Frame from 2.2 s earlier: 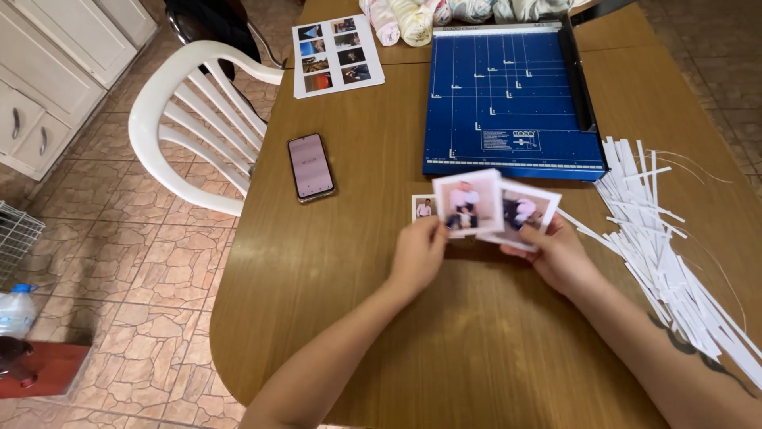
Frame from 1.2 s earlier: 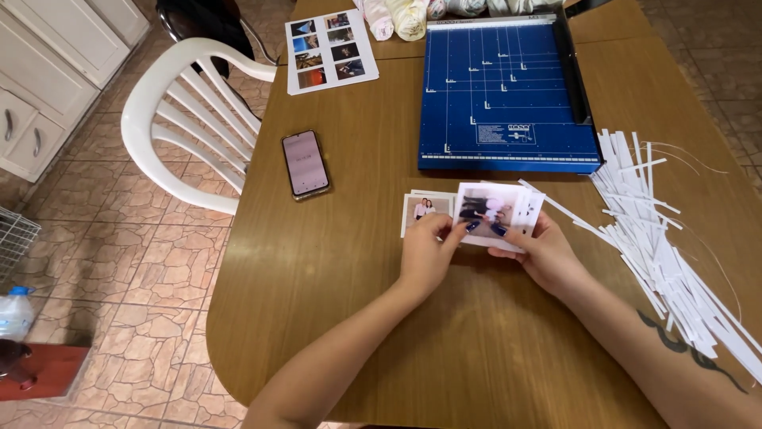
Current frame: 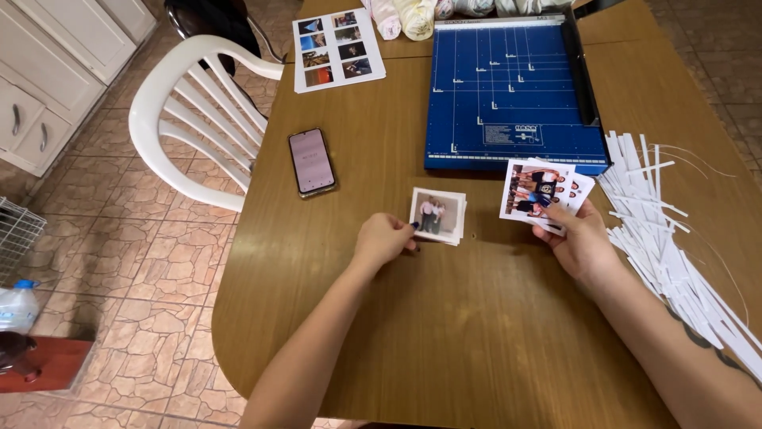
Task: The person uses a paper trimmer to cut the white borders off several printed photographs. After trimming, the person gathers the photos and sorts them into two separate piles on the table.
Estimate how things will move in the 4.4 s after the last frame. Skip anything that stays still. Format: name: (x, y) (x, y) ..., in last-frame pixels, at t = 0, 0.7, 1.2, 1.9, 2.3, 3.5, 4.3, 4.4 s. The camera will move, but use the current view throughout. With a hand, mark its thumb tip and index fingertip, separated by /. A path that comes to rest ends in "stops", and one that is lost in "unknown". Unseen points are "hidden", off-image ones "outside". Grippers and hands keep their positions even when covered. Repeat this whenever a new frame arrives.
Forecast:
stack of trimmed photos: (547, 195) (523, 212) (537, 207) (539, 204) (521, 208) (540, 197) (530, 203) (524, 207)
group portrait photo: (533, 192) (508, 211) (473, 205) (435, 218) (446, 216) hidden hidden hidden
group portrait photo: hidden hidden (537, 205) (538, 204) (521, 207) (462, 198) (436, 215) (447, 217)
family photo with pink shirt: hidden hidden hidden hidden hidden (535, 190) (525, 195) (518, 201)
left hand: (412, 233)/(413, 238) (492, 190)/(482, 182) (444, 223)/(445, 208) (415, 233)/(416, 222) (464, 206)/(464, 180) (434, 202)/(434, 196) (422, 218)/(406, 226) (451, 208)/(438, 203)
right hand: (542, 207)/(556, 192) (522, 223)/(529, 205) (531, 213)/(539, 200) (534, 213)/(544, 196) (518, 230)/(522, 201) (534, 208)/(545, 195) (526, 214)/(538, 201) (520, 221)/(531, 205)

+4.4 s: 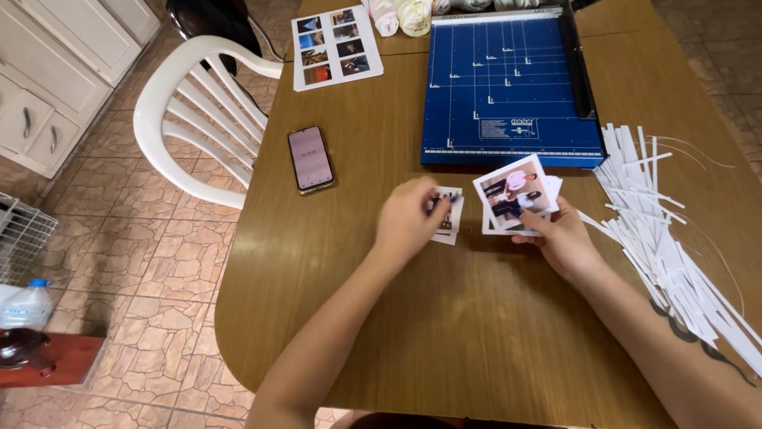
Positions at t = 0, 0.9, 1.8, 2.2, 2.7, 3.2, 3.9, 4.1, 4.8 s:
stack of trimmed photos: (520, 200) (521, 208) (525, 196) (497, 222) (502, 215) (515, 206) (541, 190) (539, 192) (544, 196)
family photo with pink shirt: (514, 194) (503, 199) (431, 209) (428, 205) (428, 205) (428, 205) hidden hidden hidden
photo of field with blue sky: hidden (526, 207) (521, 197) (495, 219) (503, 211) (494, 202) (430, 215) stops
photo of person with flower balloon: hidden hidden hidden hidden hidden hidden (534, 190) (531, 193) (504, 193)
left hand: (447, 202)/(435, 197) (474, 197)/(471, 194) (417, 212)/(395, 223) (472, 226)/(461, 197) (480, 219)/(462, 204) (465, 217)/(449, 204) (413, 222)/(398, 207) (418, 217)/(402, 203) (494, 203)/(479, 209)
right hand: (517, 214)/(528, 198) (513, 217)/(519, 198) (521, 216)/(530, 190) (505, 238)/(513, 203) (504, 222)/(496, 204) (505, 225)/(505, 199) (524, 206)/(535, 192) (521, 207)/(531, 194) (522, 210)/(528, 190)

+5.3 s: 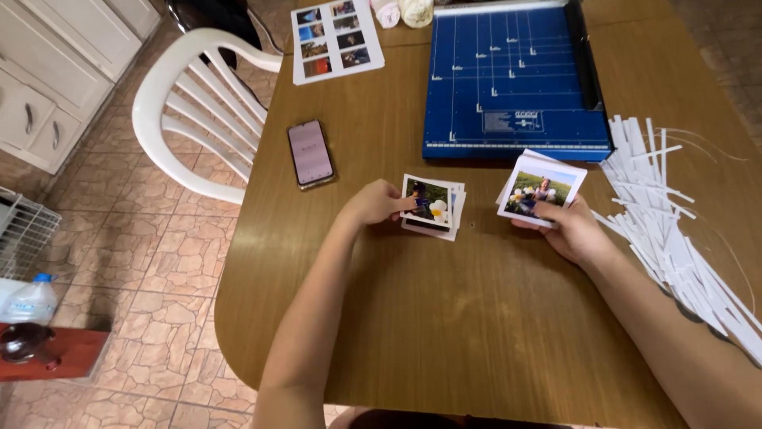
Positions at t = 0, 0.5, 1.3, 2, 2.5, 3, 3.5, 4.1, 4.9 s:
photo of woman seated in field: (541, 193) (539, 194) (516, 201) (501, 199) (428, 195) (419, 203) hidden hidden hidden
profile portrait photo in field: hidden hidden hidden hidden (522, 189) (522, 190) (514, 194) (471, 189) (421, 203)
left hand: (422, 203)/(398, 219) (414, 217)/(390, 216) (492, 218)/(482, 218) (477, 205)/(470, 213) (414, 196)/(393, 211) (404, 207)/(390, 202) (473, 205)/(457, 199) (452, 195)/(447, 197) (405, 206)/(392, 204)
right hand: (529, 205)/(533, 181) (538, 204)/(534, 178) (518, 215)/(518, 190) (527, 201)/(522, 184) (536, 188)/(532, 177) stops

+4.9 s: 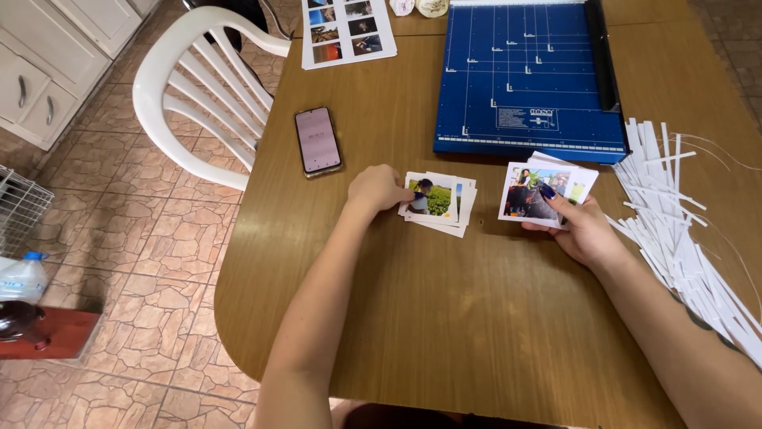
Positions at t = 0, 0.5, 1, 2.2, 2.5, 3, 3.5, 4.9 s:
photo of people with horse: (533, 194) (532, 195) (528, 197) (433, 198) (433, 197) (429, 195) (429, 195) hidden
portrait photo in yellow field: hidden hidden hidden (550, 196) (550, 197) (540, 199) (533, 197) (428, 189)
left hand: (414, 200)/(400, 197) (435, 193)/(421, 191) (505, 204)/(496, 206) (417, 200)/(405, 199) (417, 199)/(406, 200) (490, 202)/(468, 204) (508, 210)/(492, 213) (418, 198)/(406, 204)
right hand: (547, 189)/(542, 180) (546, 191)/(542, 181) (540, 195)/(535, 183) (543, 193)/(541, 185) (542, 193)/(541, 185) (540, 200)/(534, 186) (533, 205)/(529, 184) (544, 190)/(540, 180)

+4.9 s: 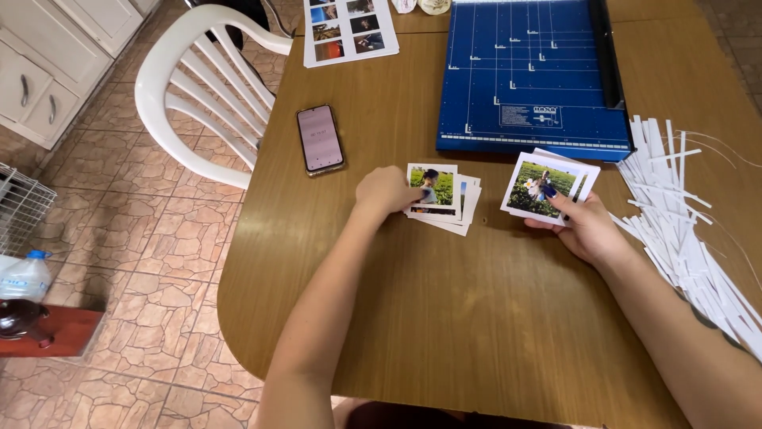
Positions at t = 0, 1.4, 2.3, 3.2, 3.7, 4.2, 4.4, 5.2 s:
photo of woman in flower field: (542, 188) (428, 186) (426, 187) hidden hidden hidden hidden hidden
photo of woman in flower field: hidden (551, 192) (537, 193) (444, 173) (430, 191) (429, 190) (428, 190) hidden
photo of woman in sunny field: hidden hidden hidden (553, 192) (554, 192) (547, 191) (538, 192) (452, 177)
left hand: (421, 197)/(409, 203) (415, 201)/(398, 195) (508, 214)/(489, 204) (427, 191)/(419, 205) (404, 207)/(393, 212) (473, 187)/(464, 188) (507, 208)/(491, 195) (436, 187)/(424, 197)
right hand: (548, 189)/(544, 178) (541, 196)/(543, 181) (538, 204)/(536, 182) (542, 196)/(544, 181) (541, 197)/(545, 181) (545, 201)/(539, 178) (539, 203)/(536, 183) (537, 200)/(540, 184)

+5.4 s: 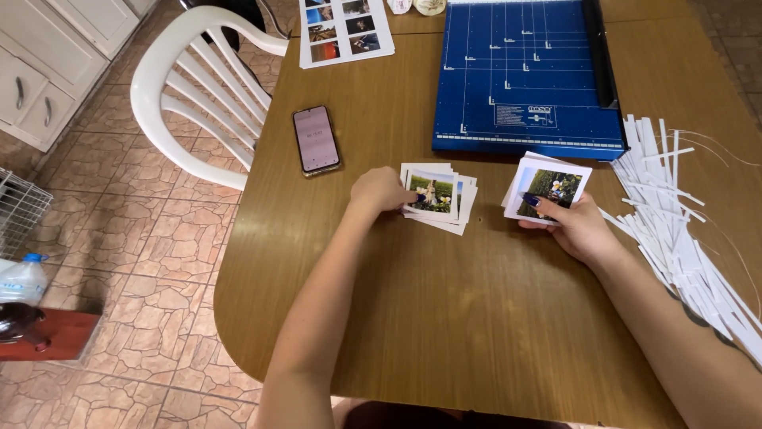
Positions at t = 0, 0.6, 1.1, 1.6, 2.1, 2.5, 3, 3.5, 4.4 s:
dark green field photo: (548, 192) (543, 193) (524, 198) (478, 184) (433, 195) (432, 194) (430, 193) (430, 193) hidden
dark green field photo: hidden hidden hidden (547, 192) (546, 193) (545, 191) (533, 194) (526, 196) (427, 185)
left hand: (413, 199)/(401, 205) (415, 200)/(407, 203) (503, 207)/(490, 214) (457, 187)/(450, 190) (414, 198)/(400, 197) (416, 196)/(404, 195) (496, 209)/(485, 207) (502, 210)/(492, 214) (409, 191)/(399, 195)

